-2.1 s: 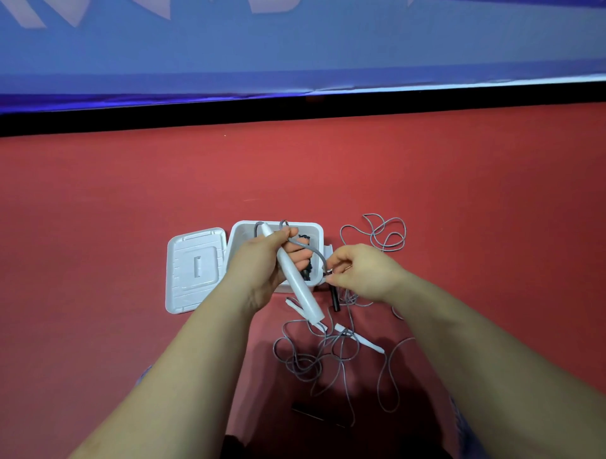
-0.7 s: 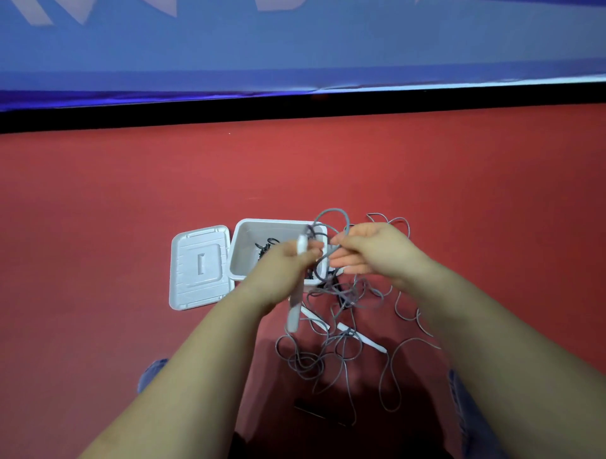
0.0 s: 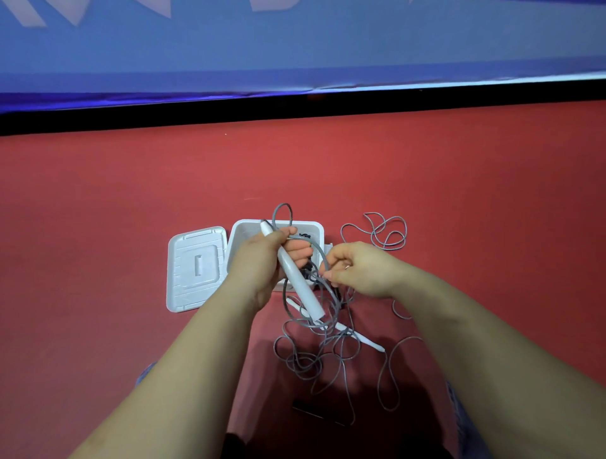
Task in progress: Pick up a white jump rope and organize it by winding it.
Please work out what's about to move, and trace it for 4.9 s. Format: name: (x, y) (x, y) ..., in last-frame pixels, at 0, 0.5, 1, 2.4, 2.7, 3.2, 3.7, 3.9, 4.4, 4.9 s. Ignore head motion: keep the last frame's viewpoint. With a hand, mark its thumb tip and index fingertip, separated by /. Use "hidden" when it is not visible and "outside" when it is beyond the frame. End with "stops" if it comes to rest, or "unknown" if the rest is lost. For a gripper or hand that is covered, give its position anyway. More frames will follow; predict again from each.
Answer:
white jump rope with thick gray cord: (295, 274) (303, 286) (295, 268) (302, 288) (297, 274) (299, 287) (299, 272) (299, 267) (298, 288) (300, 271)
left hand: (286, 230)/(297, 231) (330, 250)/(339, 260) (308, 233)/(321, 230) (326, 255)/(333, 261) (292, 232)/(304, 232) (320, 256)/(332, 254) (299, 231)/(306, 234) (292, 221)/(300, 222) (322, 254)/(317, 270) (296, 226)/(304, 228)
right hand: (323, 275)/(321, 274) (326, 228)/(329, 236) (335, 213)/(337, 221) (345, 211)/(340, 215) (327, 281)/(315, 277) (339, 220)/(332, 221) (320, 262)/(313, 259) (326, 276)/(325, 274) (342, 212)/(332, 217) (324, 276)/(321, 270)

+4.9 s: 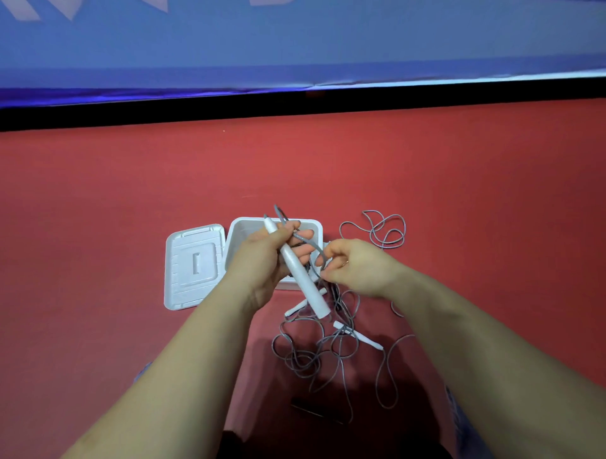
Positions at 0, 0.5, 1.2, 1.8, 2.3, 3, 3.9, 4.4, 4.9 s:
white jump rope with thick gray cord: (298, 270) (304, 287) (300, 288) (292, 276) (297, 283) (295, 292) (308, 262) (310, 268) (307, 318)
left hand: (293, 224)/(302, 226) (320, 250)/(331, 255) (306, 246)/(314, 249) (302, 238)/(305, 229) (303, 242)/(312, 246) (312, 261)/(316, 270) (285, 220)/(296, 217) (305, 227)/(318, 232) (337, 280)/(340, 291)
right hand: (322, 275)/(320, 269) (329, 220)/(331, 227) (363, 203)/(359, 202) (325, 236)/(325, 249) (326, 235)/(320, 226) (340, 205)/(333, 212) (314, 257)/(314, 247) (326, 211)/(320, 209) (324, 236)/(345, 260)

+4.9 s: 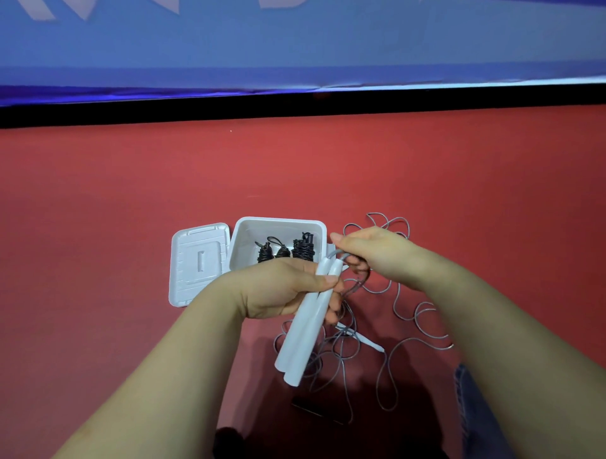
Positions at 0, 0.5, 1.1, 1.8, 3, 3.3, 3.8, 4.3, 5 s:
white jump rope with thick gray cord: (311, 317) (353, 245) (324, 217) (252, 206) (338, 242) (348, 243) (339, 234) (319, 228) (285, 266)
left hand: (341, 281)/(343, 292) (342, 288)/(353, 290) (331, 240)/(331, 256) (271, 202)/(281, 217) (323, 250)/(344, 277) (337, 235)/(329, 260) (297, 214)/(313, 222) (264, 196)/(293, 211) (269, 224)/(271, 258)
right hand: (329, 237)/(349, 261) (393, 174)/(409, 199) (369, 191)/(359, 225) (308, 247)/(323, 281) (341, 191)/(331, 218) (363, 200)/(354, 221) (365, 190)/(332, 214) (346, 184)/(312, 218) (281, 266)/(279, 261)

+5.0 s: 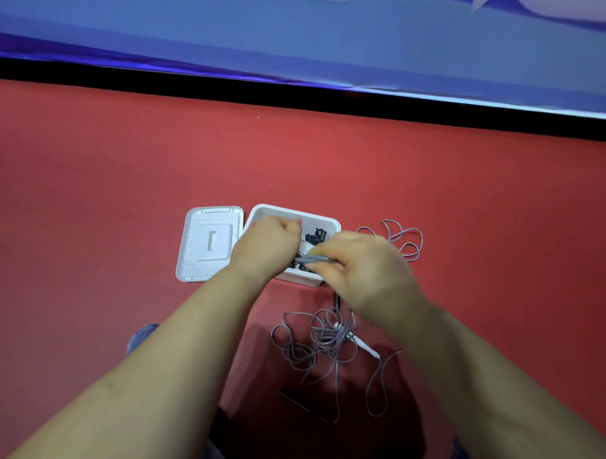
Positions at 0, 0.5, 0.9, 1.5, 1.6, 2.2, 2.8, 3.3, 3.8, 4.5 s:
white jump rope with thick gray cord: (306, 257) (357, 302) (369, 245) (308, 247) (304, 255) (366, 250) (313, 242) (345, 289) (348, 240) (315, 251)
left hand: (295, 214)/(293, 247) (339, 240)/(327, 270) (327, 219)/(336, 240) (264, 211)/(272, 238) (277, 219)/(283, 246) (327, 216)/(342, 247) (266, 208)/(274, 231) (326, 232)/(322, 260) (303, 211)/(306, 227) (279, 211)/(283, 238)
right hand: (304, 256)/(302, 251) (331, 253)/(355, 280) (333, 234)/(331, 257) (281, 274)/(292, 296) (302, 263)/(317, 272) (330, 248)/(344, 257) (287, 272)/(298, 291) (329, 261)/(353, 285) (324, 252)/(325, 262) (305, 266)/(314, 283)

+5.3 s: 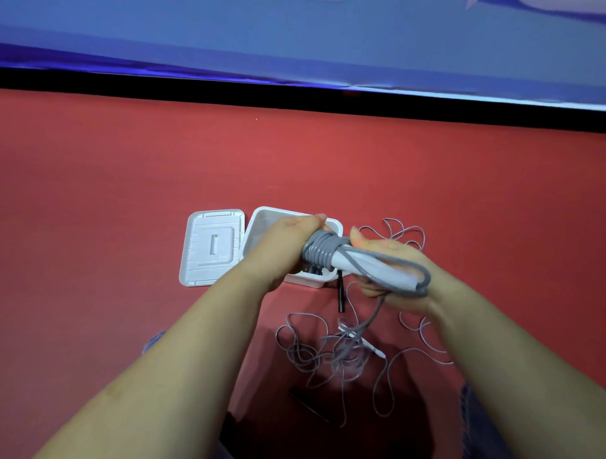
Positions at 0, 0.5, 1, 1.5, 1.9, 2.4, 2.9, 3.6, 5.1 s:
white jump rope with thick gray cord: (352, 260) (330, 246) (339, 264) (345, 242) (330, 241) (330, 263) (344, 268) (325, 240) (334, 228)
left hand: (325, 215)/(327, 238) (285, 210)/(285, 234) (313, 214)/(304, 243) (312, 202)/(319, 227) (283, 200)/(288, 229) (301, 215)/(294, 244) (319, 216)/(323, 239) (277, 199)/(282, 228) (297, 207)/(302, 223)
right hand: (346, 233)/(352, 258) (317, 259)/(298, 272) (344, 246)/(347, 256) (346, 228)/(352, 260) (325, 257)/(310, 274) (338, 263)/(342, 253) (343, 245)/(360, 277) (325, 260)/(315, 263) (351, 213)/(354, 238)

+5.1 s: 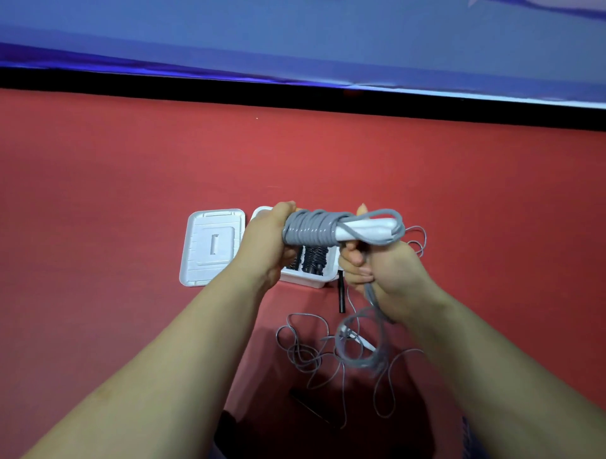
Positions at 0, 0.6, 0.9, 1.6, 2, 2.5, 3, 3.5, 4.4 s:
white jump rope with thick gray cord: (333, 229) (335, 221) (344, 241) (333, 232) (314, 247) (343, 275) (346, 254) (328, 235) (352, 261)
left hand: (297, 208)/(301, 225) (284, 189)/(299, 212) (354, 219)/(354, 270) (351, 249)/(333, 218) (320, 265)/(310, 231) (325, 277)/(352, 253) (370, 273)/(355, 263) (348, 248)/(346, 228) (343, 276)/(357, 245)
right hand: (351, 214)/(353, 240) (351, 211)/(361, 238) (358, 217)/(384, 238) (341, 219)/(351, 260) (338, 269)/(351, 278) (349, 247)/(368, 264) (367, 239)/(371, 250) (344, 242)/(343, 261) (370, 232)/(384, 254)

